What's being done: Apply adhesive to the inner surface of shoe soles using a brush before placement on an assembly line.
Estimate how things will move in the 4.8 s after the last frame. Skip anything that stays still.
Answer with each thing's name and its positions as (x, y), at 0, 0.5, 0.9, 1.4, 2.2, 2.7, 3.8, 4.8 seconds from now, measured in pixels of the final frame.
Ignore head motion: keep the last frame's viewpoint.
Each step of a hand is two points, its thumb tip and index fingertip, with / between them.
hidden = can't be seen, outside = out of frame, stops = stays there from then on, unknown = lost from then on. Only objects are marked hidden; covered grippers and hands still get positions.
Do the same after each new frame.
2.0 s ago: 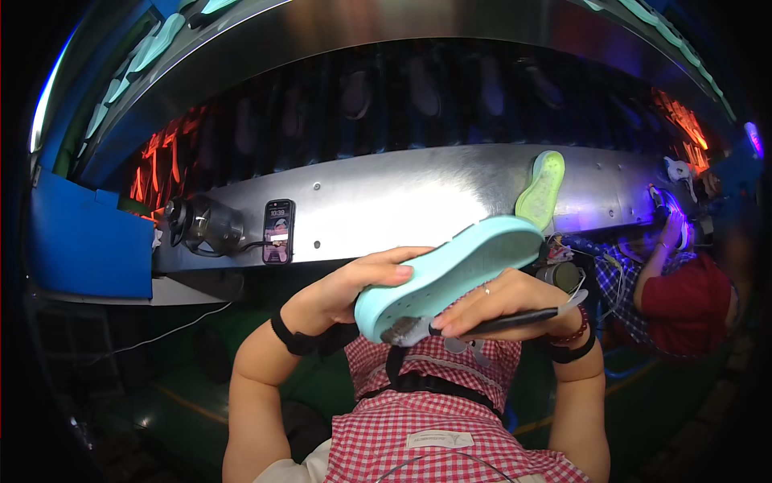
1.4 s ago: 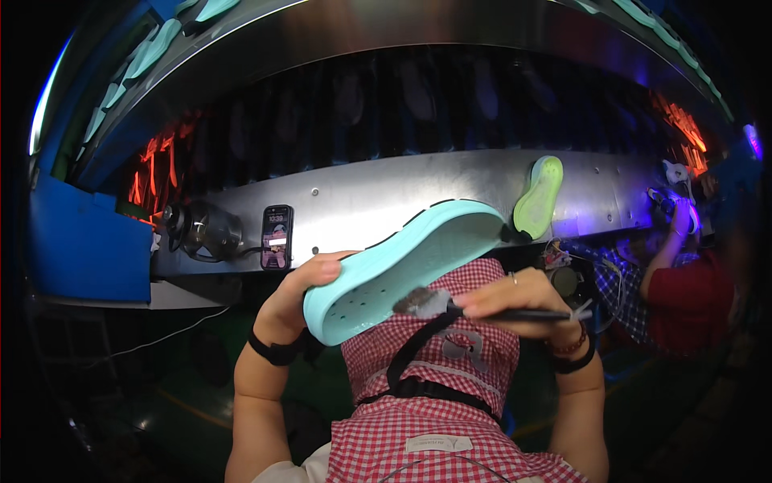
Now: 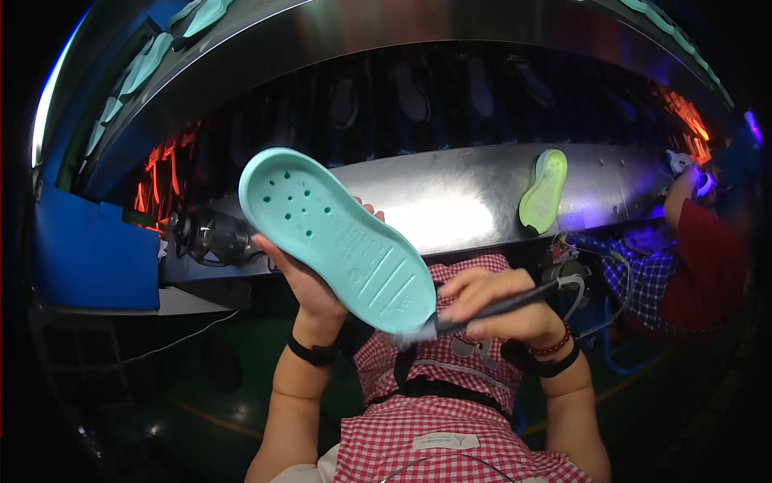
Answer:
turquoise shoe sole: (339, 242) (368, 205) (381, 186) (449, 239) (432, 267) (437, 234) outside outside
turquoise shoe sole: hidden hidden hidden hidden hidden hidden outside (372, 217)
black-handled glue brush with tube: (473, 314) (453, 316) (459, 296) (465, 316) (498, 294) (485, 253) (543, 233) (530, 230)
left hand: (251, 239)/(334, 188) (322, 249)/(380, 213) (318, 231)/(374, 200) (390, 233)/(427, 231) (394, 255)/(414, 262) (388, 240)/(422, 238) outside (319, 199)/(397, 200)
right hand: (463, 336)/(450, 321) (445, 328)/(435, 312) (448, 313)/(439, 295) (460, 331)/(444, 321) (504, 303)/(486, 298) (482, 261)/(474, 245) (546, 245)/(548, 223) (533, 236)/(531, 220)

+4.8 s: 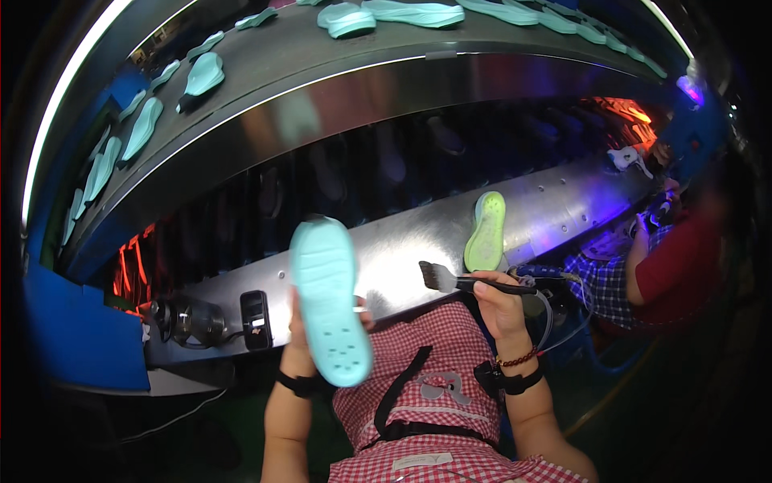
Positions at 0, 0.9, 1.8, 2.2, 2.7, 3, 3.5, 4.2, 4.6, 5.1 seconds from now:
turquoise shoe sole: (328, 299) (353, 319) (309, 314) (313, 303) (395, 301) (403, 331) (380, 333) (356, 324) (350, 329) (312, 309)
black-handled glue brush with tube: (474, 283) (427, 342) (425, 370) (421, 337) (421, 371) (432, 369) (443, 340) (407, 342) (405, 343) (427, 334)
left hand: (281, 290)/(348, 282) (304, 314)/(352, 295) (252, 332)/(310, 283) (258, 320)/(312, 275) (345, 322)/(380, 311) (366, 333)/(394, 320) (317, 335)/(355, 325) (300, 311)/(356, 288) (289, 317)/(352, 284) (244, 314)/(303, 269)
right hand: (478, 287)/(473, 274) (418, 355)/(405, 343) (420, 380)/(408, 369) (421, 349)/(410, 335) (420, 385)/(404, 374) (440, 379)/(421, 372) (449, 356)/(436, 344) (401, 349)/(392, 334) (402, 355)/(390, 339) (429, 361)/(416, 345)

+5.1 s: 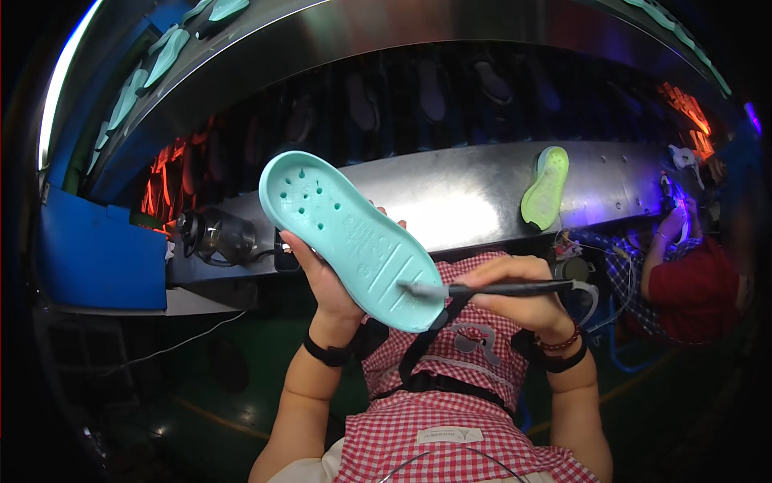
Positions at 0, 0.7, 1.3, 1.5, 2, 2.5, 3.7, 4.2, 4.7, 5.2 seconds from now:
turquoise shoe sole: (352, 243) (378, 200) (395, 181) (442, 216) (434, 272) (410, 257) outside stops
turquoise shoe sole: hidden hidden hidden hidden hidden hidden outside outside outside (414, 34)
black-handled glue brush with tube: (480, 290) (462, 301) (457, 310) (470, 310) (483, 319) (492, 289) (508, 228) (510, 225) (529, 230) (565, 221)
left hand: (271, 243)/(347, 195) (326, 239)/(389, 206) (337, 217)/(382, 196) (366, 221)/(405, 209) (403, 257)/(422, 265) (376, 248)/(400, 253) outside outside outside (359, 88)/(380, 67)
right hand: (475, 321)/(465, 301) (454, 317)/(446, 298) (453, 326)/(443, 311) (464, 336)/(452, 321) (488, 317)/(465, 320) (487, 301)/(470, 284) (519, 230)/(509, 218) (520, 227)/(513, 219) (534, 232)/(529, 221) (564, 227)/(566, 213)

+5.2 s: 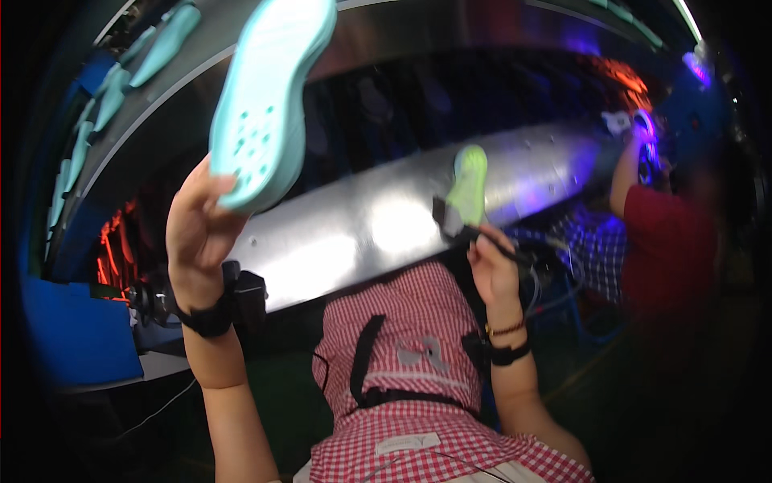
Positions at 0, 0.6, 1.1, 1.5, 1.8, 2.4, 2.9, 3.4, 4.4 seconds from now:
turquoise shoe sole: (268, 97) (355, 302) (366, 296) (339, 295) (349, 300) (291, 282) (278, 279) (343, 258) (345, 318)
black-handled glue brush with tube: (480, 238) (396, 282) (370, 257) (400, 322) (377, 336) (397, 350) (391, 339) (393, 352) (404, 331)
left hand: (217, 180)/(243, 141) (299, 287)/(351, 269) (317, 286)/(356, 265) (288, 286)/(332, 264) (297, 285)/(346, 263) (236, 297)/(282, 249) (215, 302)/(260, 244) (291, 294)/(337, 273) (284, 321)/(328, 311)
right hand: (480, 244)/(480, 228) (403, 284)/(395, 270) (361, 268)/(357, 256) (393, 334)/(382, 322) (367, 338)/(356, 324) (391, 356)/(377, 345) (392, 346)/(380, 334) (392, 364)/(377, 351) (414, 347)/(399, 342)

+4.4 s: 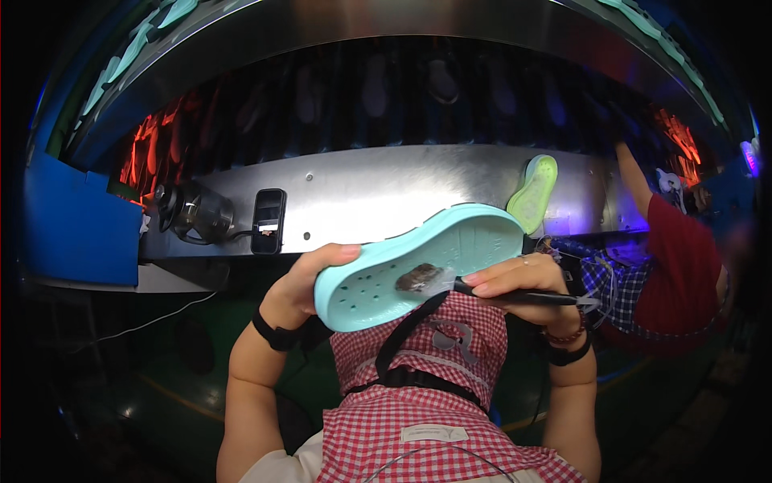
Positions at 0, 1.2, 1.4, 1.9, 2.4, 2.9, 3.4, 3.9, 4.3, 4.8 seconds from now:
turquoise shoe sole: (416, 267) (364, 238) (350, 232) (376, 191) (384, 176) (427, 205) (418, 271) (397, 255) (424, 233) (419, 221)
black-handled glue brush with tube: (485, 291) (443, 327) (453, 297) (448, 281) (460, 285) (464, 312) (477, 329) (489, 293) (456, 258) (475, 244)
left hand: (352, 250)/(394, 257) (289, 223)/(371, 193) (271, 221)/(356, 186) (308, 239)/(385, 196) (315, 216)/(381, 186) (354, 211)/(406, 207) (389, 254)/(413, 265) (361, 246)/(384, 250) (376, 236)/(405, 232) (376, 229)/(408, 226)
right hand: (488, 312)/(478, 301) (429, 338)/(418, 324) (446, 301)/(440, 283) (456, 290)/(448, 271) (454, 298)/(449, 277) (458, 332)/(453, 315) (478, 335)/(456, 332) (486, 310)/(471, 294) (453, 268)/(443, 254) (461, 254)/(452, 240)

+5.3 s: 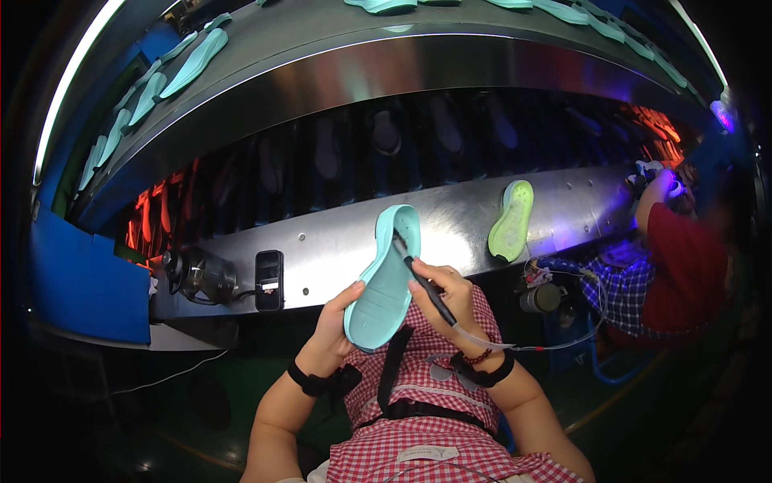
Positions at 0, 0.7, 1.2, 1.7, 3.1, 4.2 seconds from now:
turquoise shoe sole: (385, 279) (256, 16) (265, 25) stops
turquoise shoe sole: (384, 5) (384, 5) outside (353, 42) (405, 290) (329, 251)
black-handled glue brush with tube: (423, 279) (490, 260) (502, 270) (522, 257) (435, 273) (447, 304)
left hand: (359, 282)/(383, 276) (215, 55)/(254, 33) (400, 20)/(370, 3) (319, 111)/(339, 92) (347, 273)/(405, 261) (267, 266)/(337, 221)
right hand: (416, 287)/(419, 266) (518, 265)/(501, 252) (507, 275)/(505, 263) (528, 260)/(526, 247) (435, 291)/(427, 278) (446, 328)/(436, 310)

